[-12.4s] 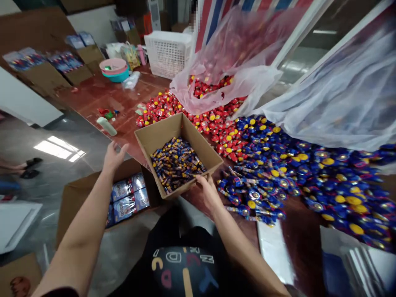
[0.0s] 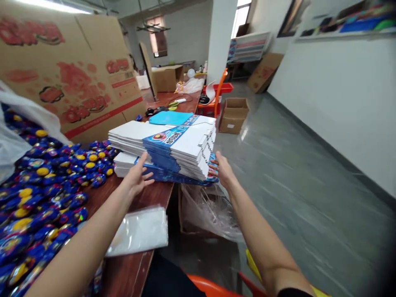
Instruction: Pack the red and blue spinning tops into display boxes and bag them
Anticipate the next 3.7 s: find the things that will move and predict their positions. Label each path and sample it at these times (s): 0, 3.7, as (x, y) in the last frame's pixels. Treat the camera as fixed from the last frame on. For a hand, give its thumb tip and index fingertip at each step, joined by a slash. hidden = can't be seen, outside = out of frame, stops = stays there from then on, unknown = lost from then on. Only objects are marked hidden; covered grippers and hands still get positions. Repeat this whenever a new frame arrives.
stack of flat display box blanks: (164, 147) (147, 147)
left hand: (148, 152)/(143, 160) (131, 152)/(136, 158)
right hand: (215, 152)/(213, 155) (184, 173)/(187, 166)

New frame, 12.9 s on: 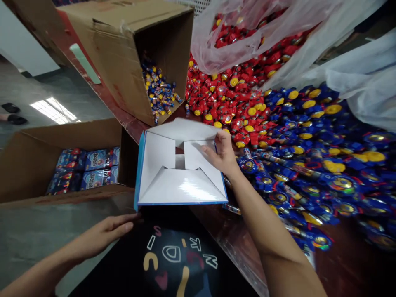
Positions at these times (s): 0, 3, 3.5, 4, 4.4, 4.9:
blue and white display box: (181, 165) hidden (188, 130) (193, 131) (197, 131) (198, 137)

